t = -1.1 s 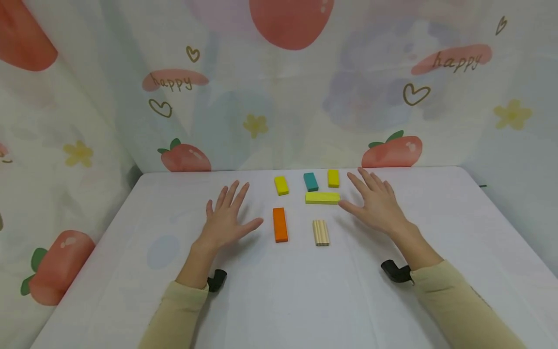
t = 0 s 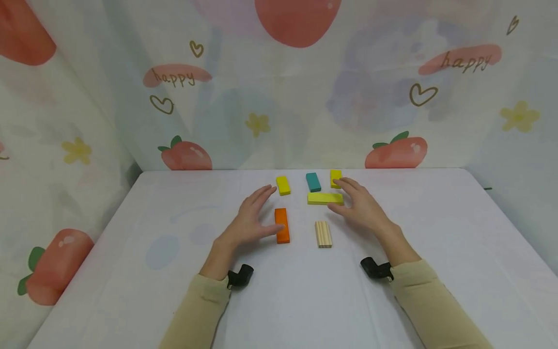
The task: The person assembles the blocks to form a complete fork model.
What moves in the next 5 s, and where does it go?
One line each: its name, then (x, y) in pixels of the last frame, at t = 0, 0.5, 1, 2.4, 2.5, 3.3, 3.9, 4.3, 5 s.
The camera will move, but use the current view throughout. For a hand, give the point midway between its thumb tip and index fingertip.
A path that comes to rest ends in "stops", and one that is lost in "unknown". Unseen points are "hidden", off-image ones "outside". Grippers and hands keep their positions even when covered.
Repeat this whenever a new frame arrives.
long orange block: (282, 225) (282, 225) (282, 226) (281, 226) (282, 225) (292, 225) (297, 226) (301, 227) (301, 227)
long yellow block: (325, 198) (325, 198) (325, 198) (325, 198) (324, 197) (318, 197) (313, 198) (309, 200) (308, 200)
left hand: (289, 206) (295, 216) (296, 224) (296, 227) (296, 226) (305, 226) (310, 227) stops
right hand: (341, 194) (338, 198) (340, 200) (340, 198) (340, 198) (334, 197) (329, 199) stops

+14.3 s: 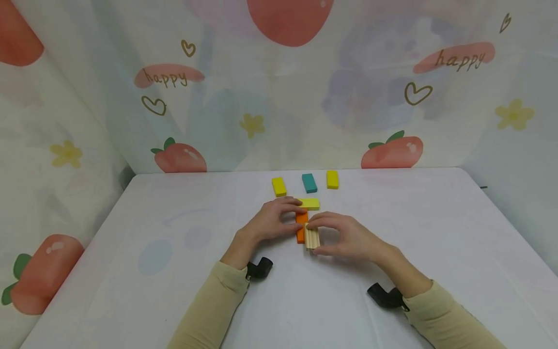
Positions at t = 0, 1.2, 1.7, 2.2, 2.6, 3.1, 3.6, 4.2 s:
striped natural wood block: (312, 237) (306, 254) (305, 260) (305, 261) (305, 260) (305, 259) (305, 256) hidden
right hand: (319, 240) (314, 257) (314, 262) (313, 264) (315, 262) stops

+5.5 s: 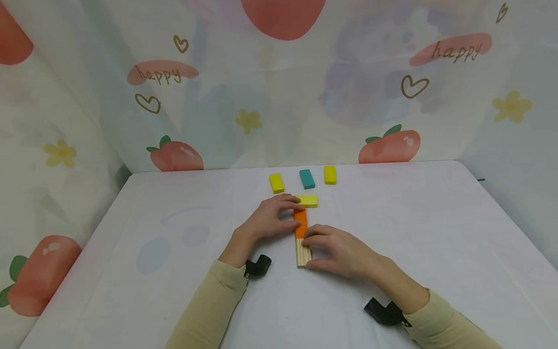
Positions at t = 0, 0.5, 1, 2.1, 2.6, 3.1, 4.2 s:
right hand: (313, 257) (314, 258) (314, 259) (316, 250) (325, 219) (330, 197) (336, 172)

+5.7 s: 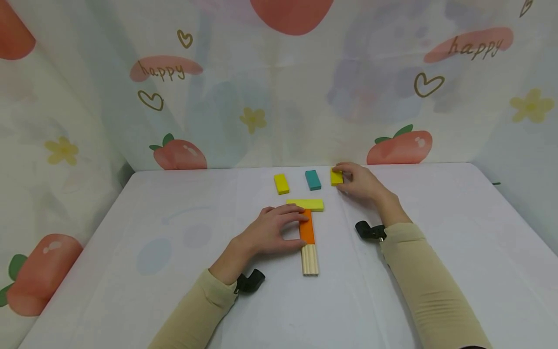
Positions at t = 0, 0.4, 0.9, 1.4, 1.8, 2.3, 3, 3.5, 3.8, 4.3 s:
short yellow block: (337, 176) (335, 178) (333, 181) (329, 184) (326, 186) (323, 186) stops
right hand: (345, 178) (344, 179) (342, 182) (337, 185) (335, 186) (332, 187) stops

